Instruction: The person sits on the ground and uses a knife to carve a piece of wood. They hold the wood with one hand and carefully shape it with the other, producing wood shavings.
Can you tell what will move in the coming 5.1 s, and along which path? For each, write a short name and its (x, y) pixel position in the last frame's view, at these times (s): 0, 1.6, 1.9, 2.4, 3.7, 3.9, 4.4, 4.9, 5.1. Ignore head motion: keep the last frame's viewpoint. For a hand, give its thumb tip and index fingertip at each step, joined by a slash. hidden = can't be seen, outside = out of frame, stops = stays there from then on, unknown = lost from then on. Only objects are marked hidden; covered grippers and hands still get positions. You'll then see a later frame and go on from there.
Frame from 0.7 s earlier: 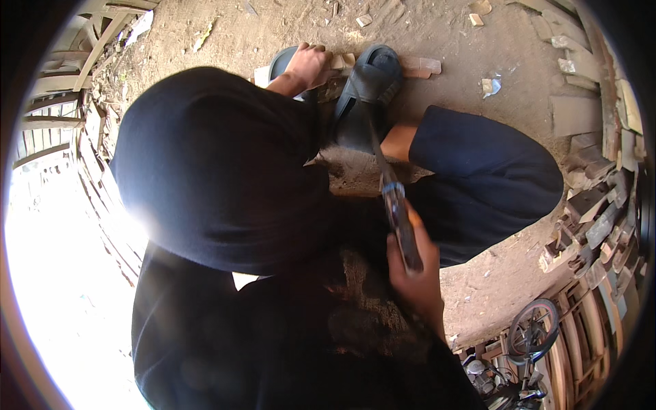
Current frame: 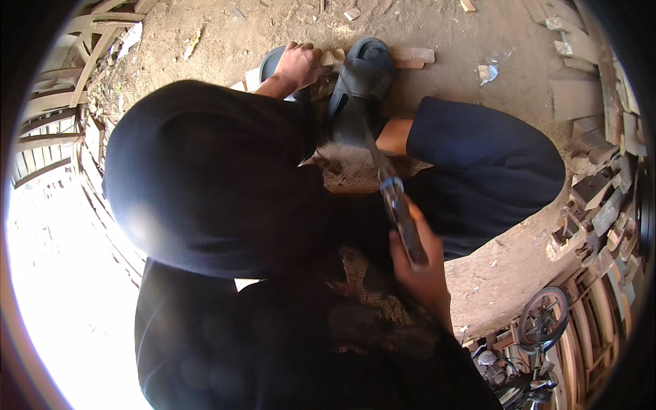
hand saw with dark handle and blue band: (388, 179) (380, 162) (383, 160) (391, 208) (391, 188) (379, 129) (388, 188) (379, 136) (382, 184)
right hand: (394, 221)/(402, 182) (387, 237)/(397, 198) (387, 230)/(398, 193) (387, 247)/(406, 204) (386, 233)/(407, 179) (377, 203)/(399, 145) (384, 236)/(399, 185) (378, 206)/(393, 156) (379, 233)/(395, 184)

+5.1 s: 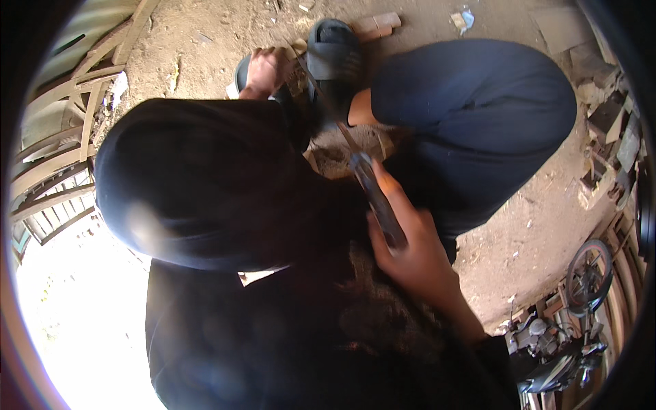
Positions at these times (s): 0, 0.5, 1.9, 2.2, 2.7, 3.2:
hand saw with dark handle and blue band: (358, 157) (352, 133) (378, 159) (353, 136) (371, 148) (349, 101)
left hand: (295, 65)/(286, 57) (299, 62)/(289, 53) (301, 62)/(292, 49) (303, 64)/(292, 49) (304, 61)/(293, 47) (299, 59)/(285, 39)
right hand: (369, 209)/(371, 153) (373, 208)/(373, 154) (394, 202)/(389, 152) (382, 197)/(381, 146) (386, 194)/(384, 143) (378, 155)/(376, 109)

